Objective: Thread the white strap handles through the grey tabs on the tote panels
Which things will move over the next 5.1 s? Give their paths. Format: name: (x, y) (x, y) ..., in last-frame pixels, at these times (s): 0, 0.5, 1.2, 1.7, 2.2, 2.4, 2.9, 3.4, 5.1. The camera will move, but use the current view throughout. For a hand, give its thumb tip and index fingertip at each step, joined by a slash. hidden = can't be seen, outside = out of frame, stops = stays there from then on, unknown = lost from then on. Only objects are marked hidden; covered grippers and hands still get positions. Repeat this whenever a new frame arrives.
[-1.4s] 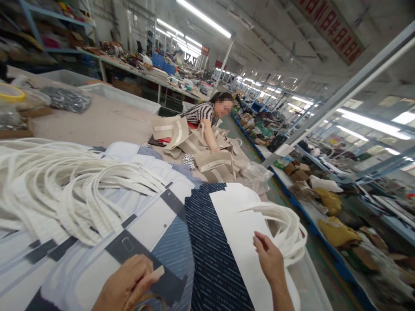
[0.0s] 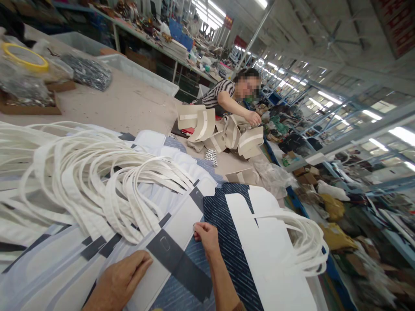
tan tape strip: (164, 302) outside outside outside (203, 304) (215, 299) (192, 299) (169, 298) (182, 291)
white and navy tote panel: (175, 246) (175, 246) (175, 247) (210, 256) (251, 253) (249, 253) (249, 253) (249, 253) hidden
white and navy tote panel: hidden hidden hidden (176, 247) (176, 247) (176, 247) (176, 247) (176, 247) (267, 260)
left hand: (150, 262)/(148, 267) (150, 260)/(148, 267) (150, 283)/(142, 298) unknown
right hand: (195, 225)/(194, 226) (193, 223)/(196, 222) (149, 232)/(154, 223) (255, 234)/(247, 230) (309, 279)/(308, 278) (284, 277)/(279, 270) outside (199, 221)/(196, 222) (309, 249)/(299, 241)

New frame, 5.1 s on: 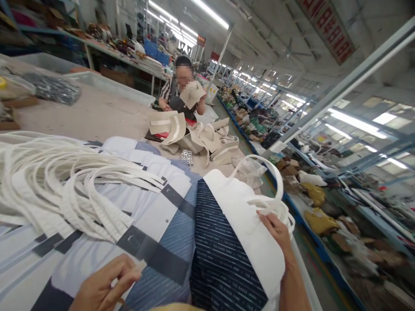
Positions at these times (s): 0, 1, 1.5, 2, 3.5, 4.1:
tan tape strip: (139, 268) (145, 266) (134, 286) (135, 284) (177, 276) (152, 267)
white and navy tote panel: (233, 238) (225, 235) (225, 235) (225, 235) hidden hidden
white and navy tote panel: (146, 242) (146, 242) (146, 242) (146, 242) (239, 244) (234, 231)
left hand: (138, 267)/(125, 288) (145, 266)/(142, 276) (120, 254)/(119, 265) (117, 254)/(118, 263) (174, 276)/(161, 288) (157, 273)/(150, 278)
right hand: (262, 217)/(257, 214) (151, 265)/(146, 272) (168, 217)/(168, 220) (168, 221)/(176, 217) (284, 244)/(286, 239) (164, 272)/(160, 279)

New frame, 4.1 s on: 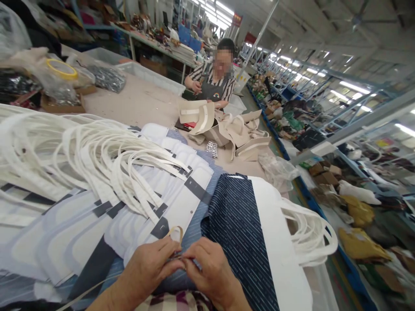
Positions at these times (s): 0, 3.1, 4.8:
white and navy tote panel: (178, 220) (248, 233) (272, 234)
right hand: (188, 259)/(184, 264) (288, 251)/(293, 242) (247, 222)/(246, 216)

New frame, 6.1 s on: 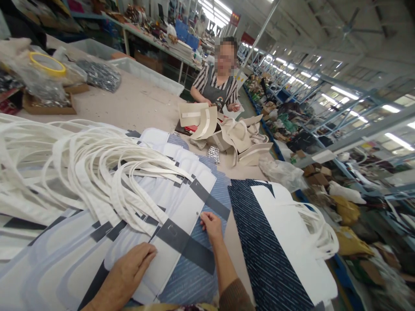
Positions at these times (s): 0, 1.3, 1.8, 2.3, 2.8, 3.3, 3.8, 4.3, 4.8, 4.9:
tan tape strip: (165, 308) hidden hidden (193, 298) (183, 287) (174, 271) (166, 286) (164, 287) stops
white and navy tote panel: (182, 233) (182, 233) (255, 224) (277, 242) stops

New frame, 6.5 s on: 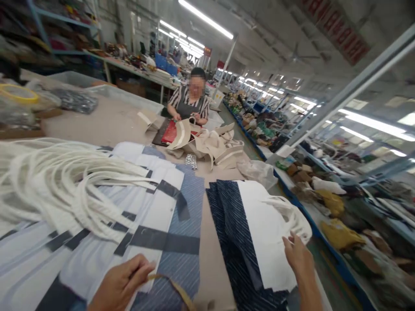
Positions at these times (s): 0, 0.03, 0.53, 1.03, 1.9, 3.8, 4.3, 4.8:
tan tape strip: (173, 286) (174, 286) (138, 277) (129, 276) hidden hidden outside outside
right hand: (280, 234)/(280, 233) (272, 235)/(272, 231) (149, 276)/(141, 277) (139, 262)/(132, 267) (170, 210)/(172, 210) (274, 240)/(277, 234) (132, 294)/(124, 297) (147, 248)/(143, 253)

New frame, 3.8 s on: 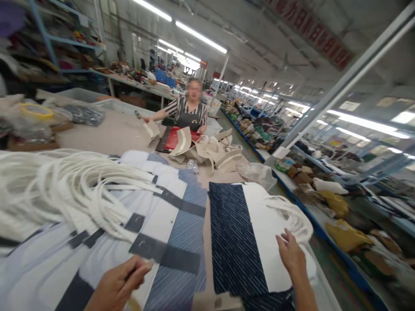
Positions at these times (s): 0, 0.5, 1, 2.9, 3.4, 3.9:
tan tape strip: hidden (133, 300) (122, 301) hidden (169, 292) (146, 273)
white and navy tote panel: (162, 242) (162, 242) (162, 242) (227, 228) (251, 234) (251, 234)
right hand: (274, 236)/(277, 231) (147, 281)/(141, 284) (156, 246)/(153, 250) (245, 204)/(246, 211) (250, 230)/(249, 226) (154, 268)/(150, 274)

